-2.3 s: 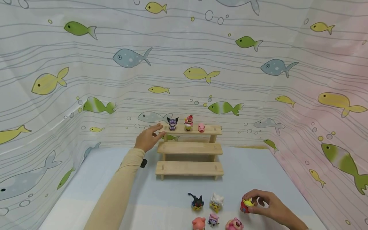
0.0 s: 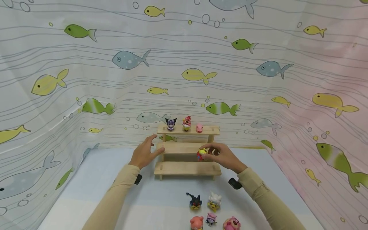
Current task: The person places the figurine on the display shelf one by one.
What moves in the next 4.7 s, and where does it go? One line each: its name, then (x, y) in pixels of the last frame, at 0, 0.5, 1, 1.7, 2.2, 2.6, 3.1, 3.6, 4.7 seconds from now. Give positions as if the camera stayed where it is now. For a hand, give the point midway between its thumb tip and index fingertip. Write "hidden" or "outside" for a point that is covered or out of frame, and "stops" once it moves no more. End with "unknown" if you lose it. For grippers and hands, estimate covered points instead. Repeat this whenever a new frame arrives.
green alien figurine in red costume: (202, 154) (184, 148) (175, 142) (170, 142) stops
right hand: (198, 154) (181, 146) (171, 141) (165, 140) (165, 140) (166, 140) (172, 139) (187, 150) (213, 184)

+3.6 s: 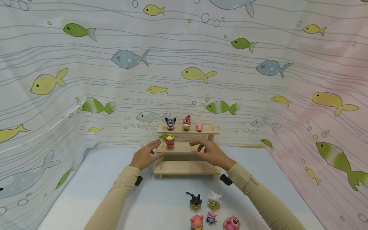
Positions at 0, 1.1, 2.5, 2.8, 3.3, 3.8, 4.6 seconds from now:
yellow figurine with white hood: (214, 200) (214, 200) (214, 200) (213, 199) (212, 197) (211, 190) (203, 169)
right hand: (187, 149) (213, 183) (210, 199) (209, 199) (209, 196) (209, 190) (201, 168)

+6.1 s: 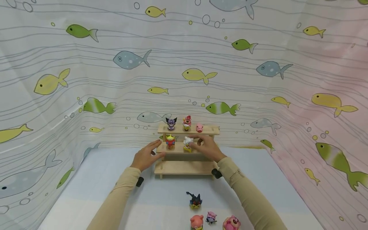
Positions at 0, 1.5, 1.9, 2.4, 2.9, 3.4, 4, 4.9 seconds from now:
right hand: (185, 141) (182, 141) (185, 140) (190, 145) (195, 162) (197, 183) (194, 198) (194, 204)

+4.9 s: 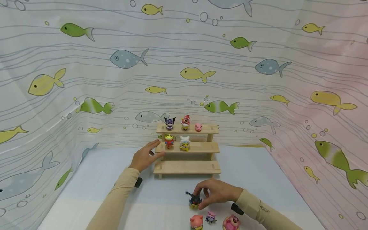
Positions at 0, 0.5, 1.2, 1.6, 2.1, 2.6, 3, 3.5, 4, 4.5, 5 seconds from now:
yellow figurine with black cat hood: (195, 201) (195, 201) (194, 199) (196, 190) (198, 183) (199, 173) (202, 166) (202, 156) (199, 149) (200, 143) (199, 144)
right hand: (193, 203) (192, 203) (192, 200) (194, 192) (196, 184) (199, 175) (200, 168) (201, 158) (197, 150) (198, 143) (196, 143)

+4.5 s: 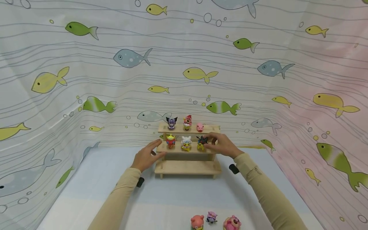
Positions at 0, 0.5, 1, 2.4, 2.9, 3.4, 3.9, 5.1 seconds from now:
pink bear figurine on tan base: (232, 224) (232, 224) (232, 224) (232, 224) (232, 224) (232, 224) (232, 222) (227, 207)
right hand: (200, 143) (198, 143) (200, 142) (224, 195) (230, 218) (231, 227) (229, 223) (222, 210)

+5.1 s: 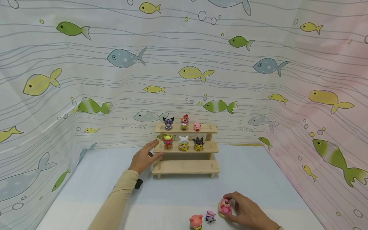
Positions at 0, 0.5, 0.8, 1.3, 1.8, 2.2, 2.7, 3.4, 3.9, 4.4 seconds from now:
pink bear figurine on tan base: (225, 206) (223, 205) (220, 203) (218, 196) (213, 189) (208, 187) (200, 181) (188, 172) (178, 168) (170, 167)
left hand: (157, 148) (157, 148) (157, 148) (157, 148) (157, 148) (156, 149) (152, 161) (156, 168) stops
right hand: (220, 209) (218, 207) (216, 205) (214, 198) (209, 191) (204, 188) (196, 183) (184, 173) (173, 168) (165, 167)

